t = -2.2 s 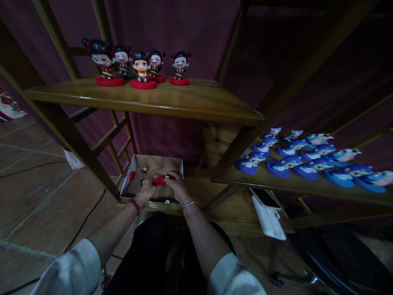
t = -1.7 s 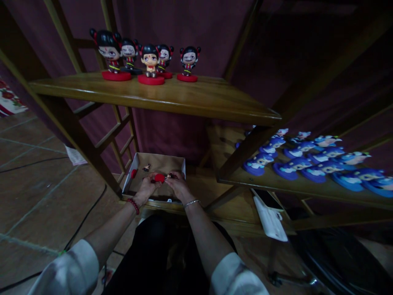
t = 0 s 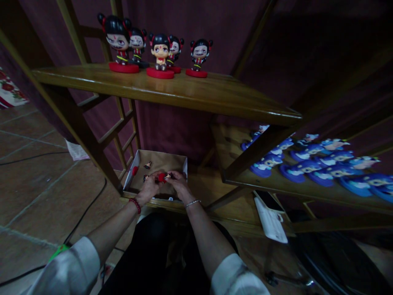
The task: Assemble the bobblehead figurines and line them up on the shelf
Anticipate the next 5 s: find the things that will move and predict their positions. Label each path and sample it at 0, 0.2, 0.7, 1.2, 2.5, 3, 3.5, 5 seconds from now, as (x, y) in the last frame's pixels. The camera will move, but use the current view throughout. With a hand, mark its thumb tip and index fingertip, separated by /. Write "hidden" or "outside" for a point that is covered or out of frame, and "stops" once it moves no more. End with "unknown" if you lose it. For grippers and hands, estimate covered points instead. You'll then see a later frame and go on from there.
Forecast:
black-haired bobblehead figurine with red bib: (170, 175) (169, 176) (169, 176) (169, 177) (162, 180) (161, 180) (161, 180) (163, 178)
left hand: (163, 183)/(164, 174) (163, 184)/(164, 174) (164, 184)/(165, 175) (164, 185)/(165, 178) (158, 185)/(161, 180) (159, 183)/(162, 180) (158, 183)/(162, 182) (162, 183)/(165, 179)
right hand: (166, 178)/(168, 173) (166, 178)/(168, 173) (166, 178)/(167, 175) (167, 179)/(166, 176) (163, 181)/(161, 178) (163, 182)/(160, 180) (164, 182)/(160, 180) (165, 180)/(160, 176)

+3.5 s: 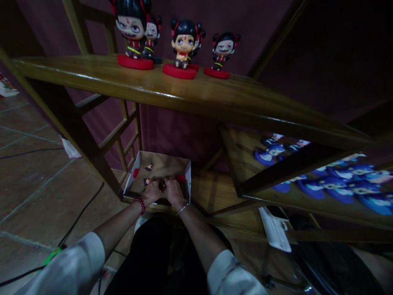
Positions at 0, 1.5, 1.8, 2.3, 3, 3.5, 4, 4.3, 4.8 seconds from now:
black-haired bobblehead figurine with red bib: (163, 184) (166, 183) (166, 182) (170, 184) (177, 186) (185, 195) (202, 222) hidden hidden
round red figurine base: hidden (162, 187) (164, 187) (168, 191) (175, 193) (183, 206) (193, 239) (203, 267) hidden
left hand: (160, 188)/(164, 186) (164, 188)/(167, 183) (165, 185)/(167, 185) (166, 188)/(168, 190) (172, 196)/(173, 190) (178, 208)/(178, 196) (178, 261)/(183, 224) unknown
right hand: (166, 187)/(162, 184) (168, 185)/(163, 180) (167, 184)/(162, 178) (171, 185)/(169, 179) (173, 199)/(175, 175) (179, 214)/(188, 173) (194, 269)/(203, 186) unknown

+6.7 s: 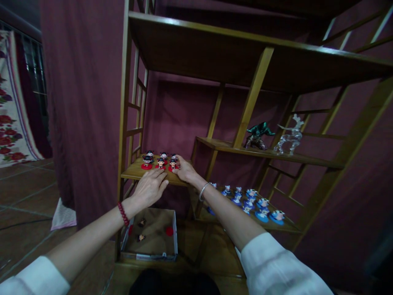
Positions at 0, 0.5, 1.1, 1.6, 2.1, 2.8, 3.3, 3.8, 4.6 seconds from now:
left hand: (168, 182)/(168, 174) (167, 181)/(168, 174) (167, 182)/(168, 174) (169, 187)/(177, 183) (169, 202)/(179, 198) (157, 228)/(164, 230) (152, 244)/(157, 244) (146, 252)/(150, 254) (139, 246)/(141, 237)
right hand: (172, 170)/(175, 156) (171, 171)/(172, 159) (173, 171)/(175, 160) (181, 171)/(177, 168) (180, 191)/(173, 188) (166, 222)/(159, 220) (160, 240)/(153, 236) (159, 247)/(153, 245) (164, 241)/(163, 232)

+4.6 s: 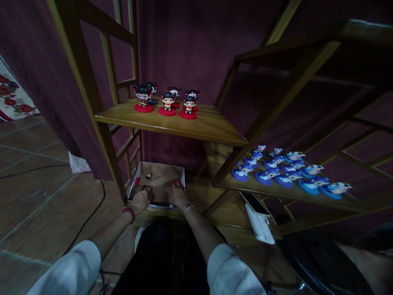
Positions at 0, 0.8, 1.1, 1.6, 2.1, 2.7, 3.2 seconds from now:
black-haired bobblehead figurine with red bib: (147, 188) (148, 187) (150, 187) (151, 188) (159, 189) (164, 189) (169, 188)
left hand: (147, 198)/(149, 190) (148, 194)/(151, 186) (150, 191)/(152, 185) (151, 189)/(152, 186) (156, 191)/(160, 187) (162, 191)/(165, 186) (165, 188)/(169, 184)
right hand: (172, 195)/(172, 187) (172, 192)/(169, 186) (171, 193)/(169, 188) (169, 191)/(168, 189) (164, 190)/(160, 187) (163, 191)/(162, 188) (168, 189)/(167, 185)

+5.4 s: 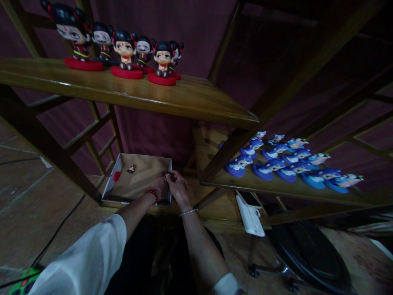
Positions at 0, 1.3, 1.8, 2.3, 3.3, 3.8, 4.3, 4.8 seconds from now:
black-haired bobblehead figurine with red bib: (169, 175) (165, 178) (159, 180) (156, 181) (152, 183) (152, 183) (149, 184) (147, 184)
round red figurine base: hidden (157, 184) (149, 185) (145, 186) stops
left hand: (171, 181)/(172, 181) (159, 189)/(159, 182) (154, 190)/(154, 184) (146, 191)/(150, 180) (145, 191)/(148, 186) (144, 191)/(149, 184) (140, 192)/(147, 186) (141, 192)/(146, 186)
right hand: (168, 175)/(168, 172) (163, 177)/(163, 174) (157, 179)/(157, 175) (153, 181)/(154, 178) (150, 186)/(149, 182) (149, 186)/(147, 182) (149, 187)/(145, 184) (147, 187)/(144, 184)

